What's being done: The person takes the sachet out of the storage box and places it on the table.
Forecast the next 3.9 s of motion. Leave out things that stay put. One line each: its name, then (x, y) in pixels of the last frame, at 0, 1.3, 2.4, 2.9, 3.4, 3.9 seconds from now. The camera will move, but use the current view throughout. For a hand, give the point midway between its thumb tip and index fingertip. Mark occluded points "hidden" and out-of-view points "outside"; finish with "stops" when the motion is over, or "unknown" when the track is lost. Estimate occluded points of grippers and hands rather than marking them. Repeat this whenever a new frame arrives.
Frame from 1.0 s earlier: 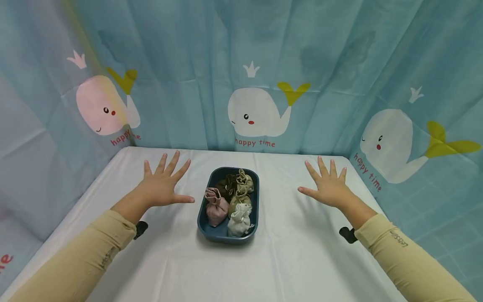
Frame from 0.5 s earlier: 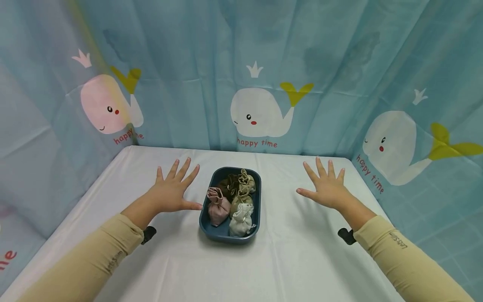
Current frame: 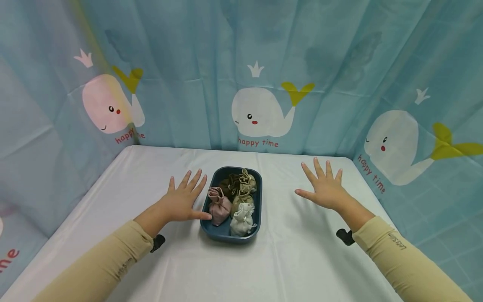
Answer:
left hand: (203, 197) (209, 213) unknown

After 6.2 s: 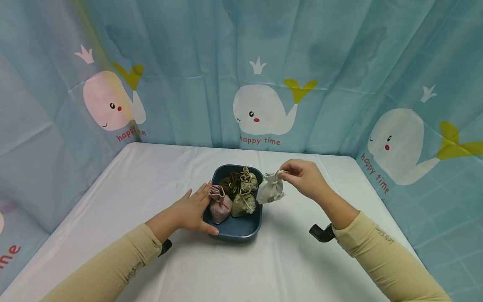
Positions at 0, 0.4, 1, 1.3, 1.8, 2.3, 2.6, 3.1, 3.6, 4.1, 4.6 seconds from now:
white drawstring sachet: (269, 190) (278, 181) (287, 176) (287, 177) (285, 182) stops
right hand: (274, 175) (284, 168) (292, 165) (292, 166) (291, 172) (289, 171) (290, 168) (292, 165) (285, 164) (265, 174) (250, 185)

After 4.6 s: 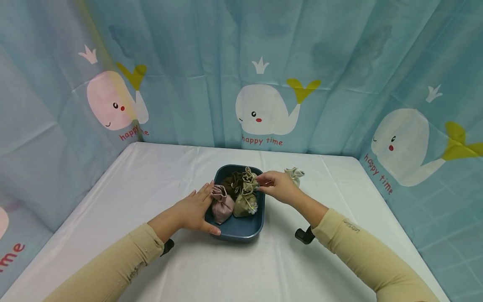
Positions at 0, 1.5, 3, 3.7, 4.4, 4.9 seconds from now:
khaki drawstring sachet with flower: (245, 204) (245, 208) (247, 204) (250, 194) (257, 185) (262, 180)
right hand: (252, 185) (244, 202) (246, 193) (251, 183) (260, 173) (267, 166)

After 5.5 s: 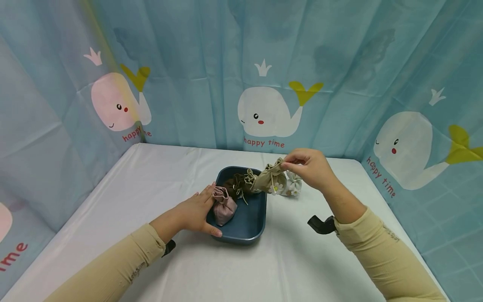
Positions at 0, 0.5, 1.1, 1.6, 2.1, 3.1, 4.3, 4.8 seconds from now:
khaki drawstring sachet with flower: (272, 180) (286, 177) (305, 177) (319, 173) (325, 172) (317, 183) (311, 192) (311, 191)
right hand: (277, 167) (293, 165) (313, 163) (328, 158) (335, 159) (324, 172) (316, 183) (318, 176)

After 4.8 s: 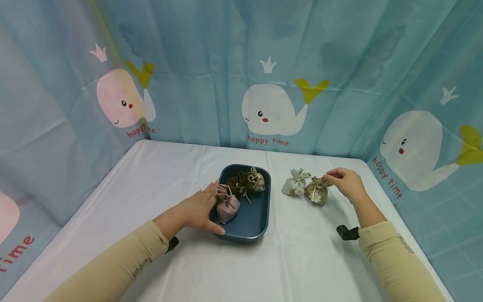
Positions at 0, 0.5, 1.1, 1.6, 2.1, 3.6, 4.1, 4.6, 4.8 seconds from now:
right hand: (323, 176) (324, 168) (303, 164) (279, 166) (259, 170) (222, 197) (223, 198) (225, 194) (225, 193)

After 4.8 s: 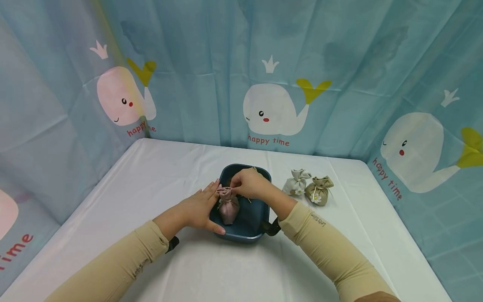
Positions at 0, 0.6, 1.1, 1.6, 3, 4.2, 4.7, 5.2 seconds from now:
pink drawstring sachet: (229, 207) (231, 206) (239, 200) (248, 194) (304, 197) (335, 206) (338, 208) (338, 210)
right hand: (226, 193) (229, 190) (240, 183) (249, 176) (313, 181) (345, 192) (348, 193) (347, 196)

